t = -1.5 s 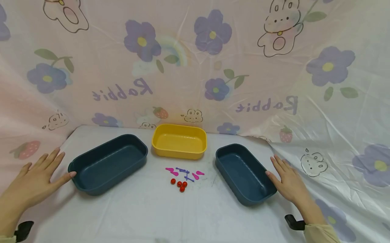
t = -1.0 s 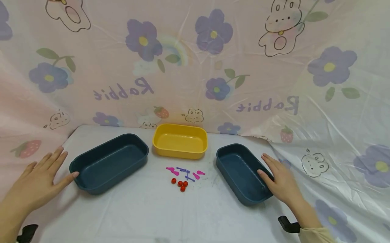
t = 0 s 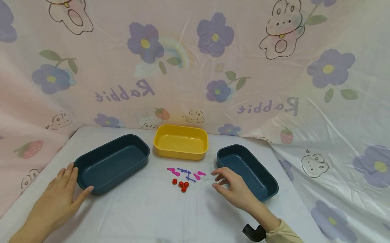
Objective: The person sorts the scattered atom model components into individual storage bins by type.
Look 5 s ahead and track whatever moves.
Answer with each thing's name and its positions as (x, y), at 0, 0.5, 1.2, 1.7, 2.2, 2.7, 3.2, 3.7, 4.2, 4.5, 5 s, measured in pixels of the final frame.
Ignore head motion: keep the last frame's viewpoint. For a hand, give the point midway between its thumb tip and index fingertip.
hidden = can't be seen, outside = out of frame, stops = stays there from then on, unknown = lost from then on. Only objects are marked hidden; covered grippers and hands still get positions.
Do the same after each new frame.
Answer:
small red ball: (184, 190) (184, 190) (184, 190) (183, 190) (183, 190) (175, 179) (159, 169) (142, 162) (130, 157) (125, 155) (126, 155)
right hand: (213, 182) (192, 188) (184, 193) (183, 194) (182, 193) (175, 182) (159, 171) (141, 163) (129, 159) (125, 156) (124, 155)

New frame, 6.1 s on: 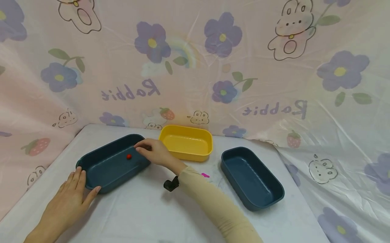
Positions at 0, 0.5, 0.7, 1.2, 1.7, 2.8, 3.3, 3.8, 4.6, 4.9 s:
small red ball: hidden (189, 186) (189, 186) (189, 186) (189, 186) (189, 186) (189, 186) (180, 178) (158, 158) (149, 152)
right hand: (136, 149) (157, 152) (167, 154) (186, 167) (193, 183) (190, 188) (190, 188) (181, 180) (159, 159) (149, 154)

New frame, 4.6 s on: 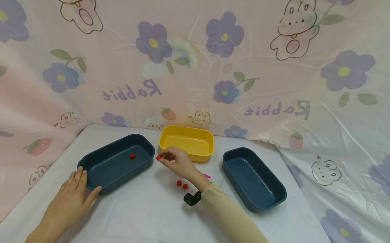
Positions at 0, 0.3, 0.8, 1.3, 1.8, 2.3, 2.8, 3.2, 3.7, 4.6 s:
small red ball: (159, 158) (150, 152) (136, 152) (130, 154) (131, 161) stops
right hand: (160, 159) (151, 154) (136, 153) (130, 156) (130, 155) (130, 155) (137, 155) (148, 155) (167, 161) (187, 187)

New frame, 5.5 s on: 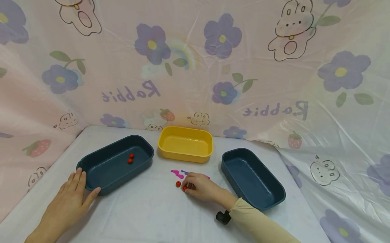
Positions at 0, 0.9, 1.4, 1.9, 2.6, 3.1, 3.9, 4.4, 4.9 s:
small red ball: (185, 188) (180, 179) (171, 166) (155, 159) (135, 157) (130, 160) (130, 167) stops
right hand: (184, 191) (180, 181) (171, 168) (154, 160) (135, 158) (129, 160) (129, 159) (130, 159) (140, 156)

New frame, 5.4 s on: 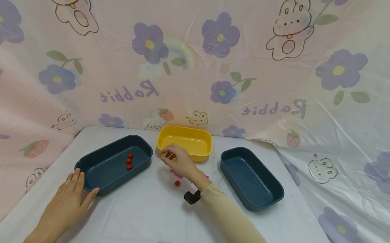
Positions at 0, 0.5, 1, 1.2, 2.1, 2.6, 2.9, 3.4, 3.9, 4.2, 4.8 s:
small red ball: (177, 183) (177, 183) (177, 183) (177, 184) (177, 183) (175, 181) (169, 177) (155, 169) (139, 160) (130, 158) (120, 160)
right hand: (161, 157) (176, 172) (177, 182) (177, 184) (177, 187) (175, 184) (170, 180) (155, 171) (138, 162) (131, 160) (120, 162)

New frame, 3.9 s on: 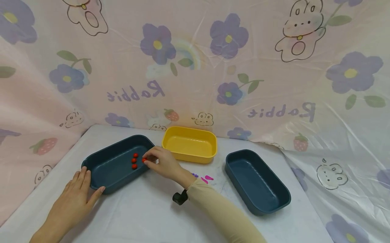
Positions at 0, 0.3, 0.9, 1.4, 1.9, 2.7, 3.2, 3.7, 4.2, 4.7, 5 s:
small red ball: (144, 160) (136, 158) (126, 160) (126, 161) (113, 164) stops
right hand: (144, 162) (136, 160) (125, 161) (124, 161) (124, 161) (142, 157) (168, 151) (193, 155) (204, 168) (201, 176) (198, 177)

